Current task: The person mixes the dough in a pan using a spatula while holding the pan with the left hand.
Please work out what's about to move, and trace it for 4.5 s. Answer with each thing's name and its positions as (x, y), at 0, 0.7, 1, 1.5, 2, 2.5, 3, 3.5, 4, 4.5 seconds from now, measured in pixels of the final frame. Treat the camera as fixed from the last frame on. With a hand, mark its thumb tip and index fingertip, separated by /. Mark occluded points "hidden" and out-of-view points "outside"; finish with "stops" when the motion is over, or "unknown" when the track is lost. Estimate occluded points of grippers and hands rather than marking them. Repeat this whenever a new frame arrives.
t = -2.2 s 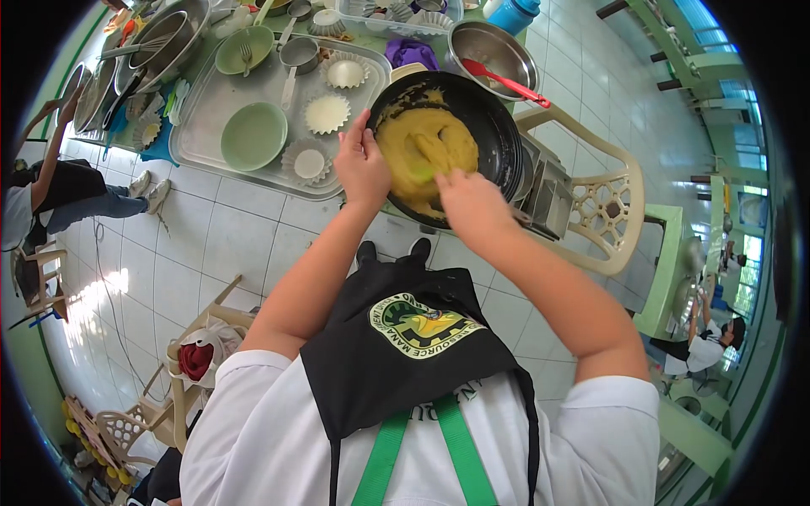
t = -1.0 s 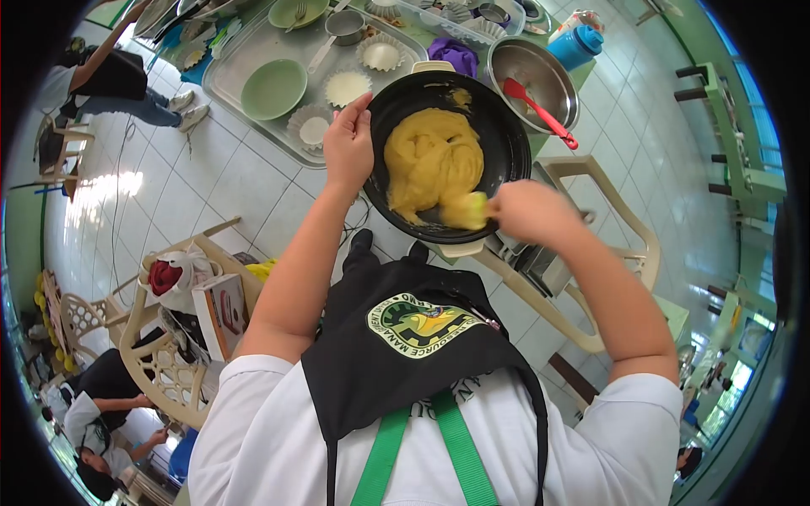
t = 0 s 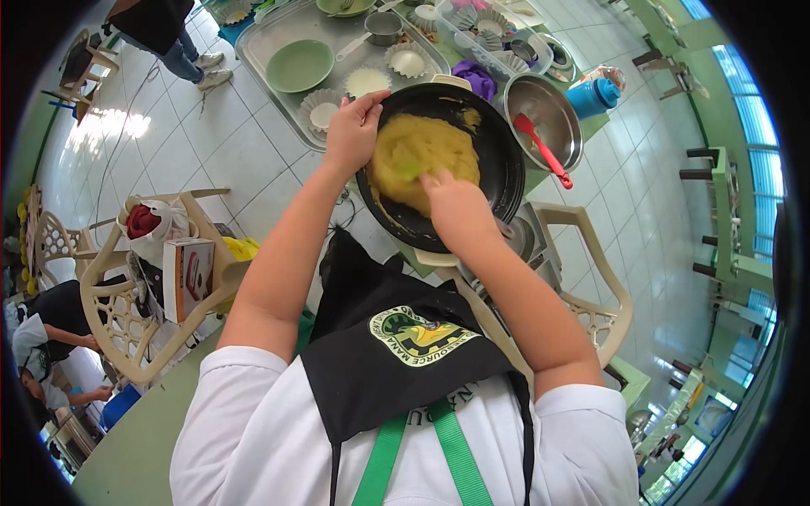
green spatula with wooden handle: (420, 175) (469, 193) (454, 211) (472, 206) (487, 167) (463, 158) (443, 172) (445, 211) (461, 218) (473, 209)
yellow dough: (421, 157) (418, 176) (421, 174) (425, 171) (427, 171) (424, 169) (427, 167) stops
right hand: (445, 194)/(430, 178) (501, 212)/(484, 199) (467, 222)/(461, 212) (492, 226)/(480, 216) (499, 187)/(491, 176) (473, 180)/(469, 165) (450, 187)/(448, 189) (464, 232)/(454, 217) (479, 238)/(469, 228) (494, 231)/(485, 222)

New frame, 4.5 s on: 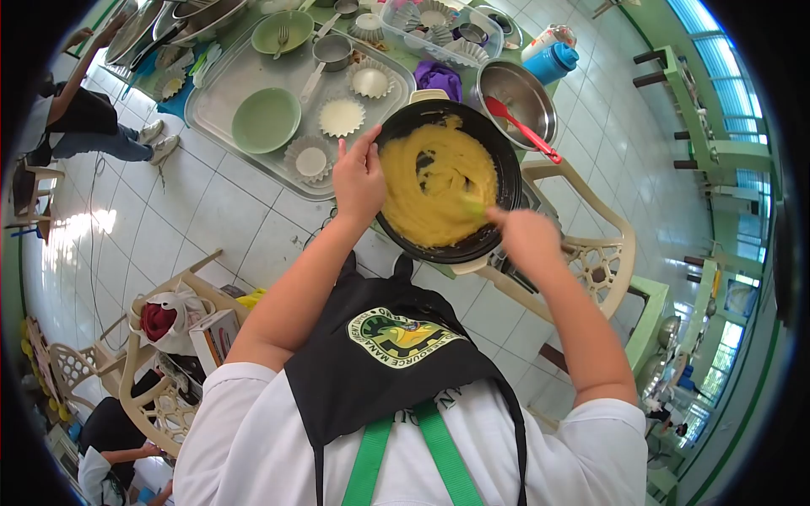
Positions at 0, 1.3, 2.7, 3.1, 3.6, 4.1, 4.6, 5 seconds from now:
black pan with cream handles: (444, 181) (445, 183) (446, 185) (446, 185) (446, 185) (449, 192) (444, 197) (440, 208)
green spatula with wooden handle: (483, 211) (414, 137) (485, 214) (478, 209) (501, 184) (460, 177) (446, 210) (438, 214)
yellow dough: (437, 186) (437, 195) (442, 210) (442, 210) (435, 191) (435, 205) (434, 212) (430, 222)
left hand: (373, 147)/(380, 127) (369, 144)/(375, 129) (363, 162)/(386, 130) outside (351, 194)/(357, 151) (376, 169)/(372, 153) stops
right hand: (509, 227)/(497, 219) (450, 144)/(423, 137) (518, 246)/(506, 226) (505, 240)/(493, 220) (521, 196)/(516, 187) (487, 196)/(479, 191) (473, 228)/(460, 215) (471, 232)/(451, 217)

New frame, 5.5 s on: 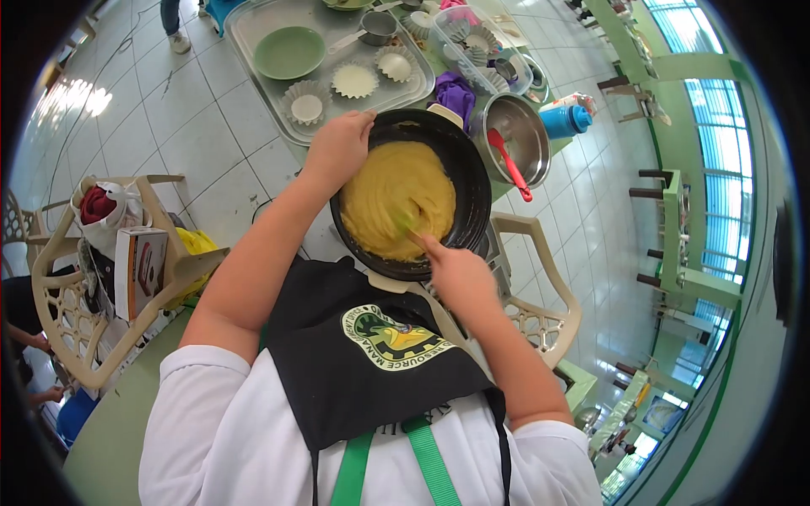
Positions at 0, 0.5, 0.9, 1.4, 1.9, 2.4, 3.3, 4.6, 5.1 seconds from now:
green spatula with wooden handle: (413, 233) (435, 239) (425, 241) (446, 236) (455, 217) (448, 196) (450, 206) (434, 188) (455, 190)
red spatula: (509, 163) (509, 163) (509, 163) (509, 163) (509, 163) (509, 163) (509, 163) (422, 51) (444, 64)
yellow dough: (397, 200) (402, 194) (403, 191) (403, 192) (407, 189) (404, 189) (404, 213) (411, 187) (424, 180)
left hand: (368, 124)/(374, 115) (374, 120)/(381, 110) (376, 122)/(381, 112) (377, 121)/(384, 112) (380, 117)/(386, 109) (380, 115)/(387, 106) (471, 142)/(487, 135) (417, 19)/(414, 24) (443, 58)/(444, 56)
right hand: (439, 255)/(429, 237) (457, 261)/(451, 244) (443, 257)/(434, 246) (460, 261)/(456, 241) (465, 238)/(456, 231) (458, 215)/(451, 212) (466, 235)/(461, 218) (438, 226)/(441, 205) (465, 243)/(468, 210)

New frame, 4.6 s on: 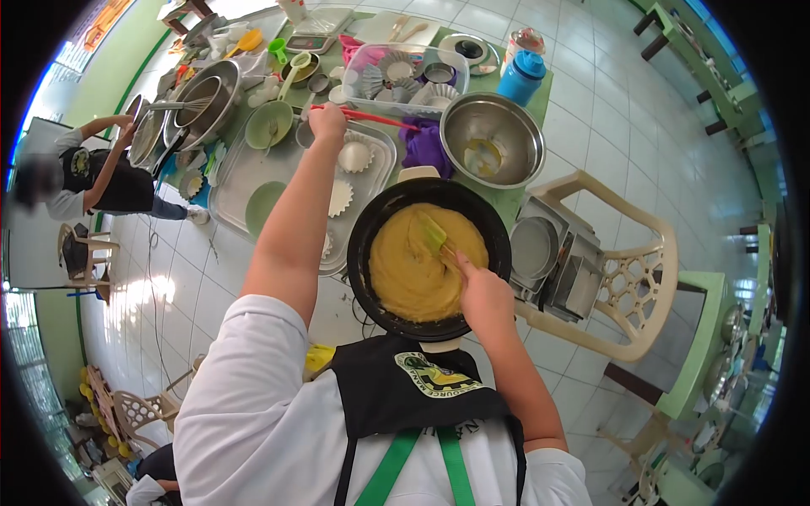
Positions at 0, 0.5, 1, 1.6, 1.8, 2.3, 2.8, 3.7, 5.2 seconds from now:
green spatula with wooden handle: (444, 247) (455, 246) (459, 283) (407, 289) (389, 232) (452, 305) (413, 292) (424, 302) (413, 266)
red spatula: (364, 116) (386, 117) stops
yellow dough: (423, 262) (420, 262) (410, 267) (392, 281) (387, 292) (403, 279) (398, 275) (401, 273) (407, 290)
left hand: (332, 103)/(335, 106) (375, 120)/(377, 115) (378, 204)/(380, 189) (380, 202)/(387, 195) (379, 204)/(387, 193) (381, 200)/(384, 192) (377, 199)/(380, 189) stops
right hand: (466, 277)/(460, 255) (489, 287)/(477, 255) (496, 306)/(477, 289) (451, 298)/(422, 286) (418, 241)/(401, 231) (454, 309)/(464, 302) (441, 316)/(427, 294) (464, 324)/(442, 303) (445, 254)/(422, 256)

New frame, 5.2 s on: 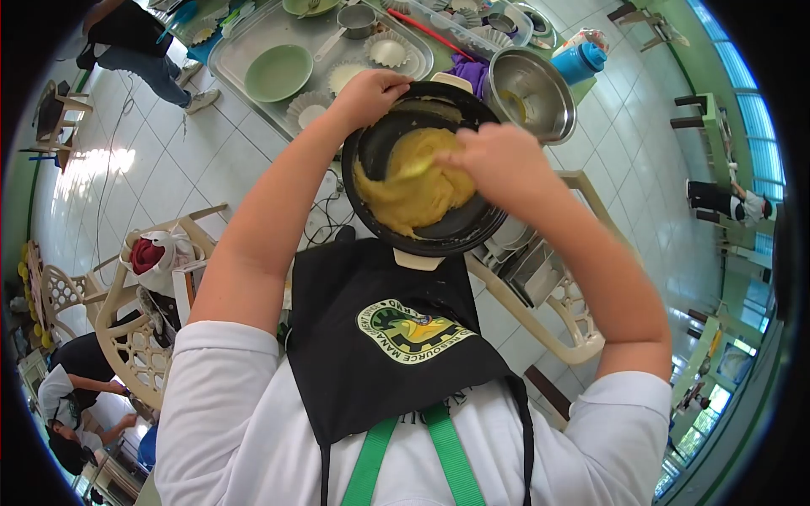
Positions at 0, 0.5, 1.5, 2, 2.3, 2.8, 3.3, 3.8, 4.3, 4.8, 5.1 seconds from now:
green spatula with wooden handle: (429, 163) (495, 173) (454, 160) (424, 176) (486, 179) (399, 162) (441, 145) (429, 168) (419, 109) (443, 146) (426, 98)
yellow dough: (418, 182) (416, 175) (411, 171) (411, 169) (406, 168) (409, 175) (413, 178) (414, 180) (416, 171) (410, 173) (418, 171)
right hand: (470, 162)/(442, 156) (522, 178)/(511, 179) (472, 181)/(462, 164) (431, 197)/(425, 185) (510, 204)/(498, 185) (445, 180)/(412, 169) (463, 165)/(445, 155) (457, 191)/(439, 179) (455, 114)/(436, 110) (478, 150)/(453, 148) (443, 100)/(442, 95)

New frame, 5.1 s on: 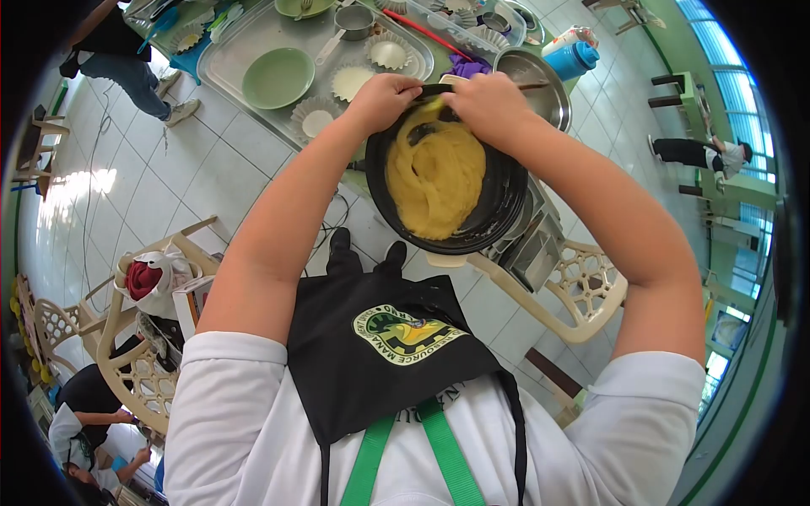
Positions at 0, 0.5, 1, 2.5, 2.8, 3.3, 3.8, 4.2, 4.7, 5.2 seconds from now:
green spatula with wooden handle: (440, 104) (448, 194) (493, 168) (461, 115) (486, 214) (506, 167) (454, 211) (450, 197) (453, 182) (443, 184)
right hand: (458, 106)/(455, 101) (460, 208)/(451, 204) (504, 183)/(504, 179) (490, 126)/(477, 119) (498, 223)/(499, 223) (528, 181)/(519, 170) (497, 233)/(474, 214) (456, 218)/(454, 202) (461, 200)/(460, 196) (454, 203)/(453, 194)

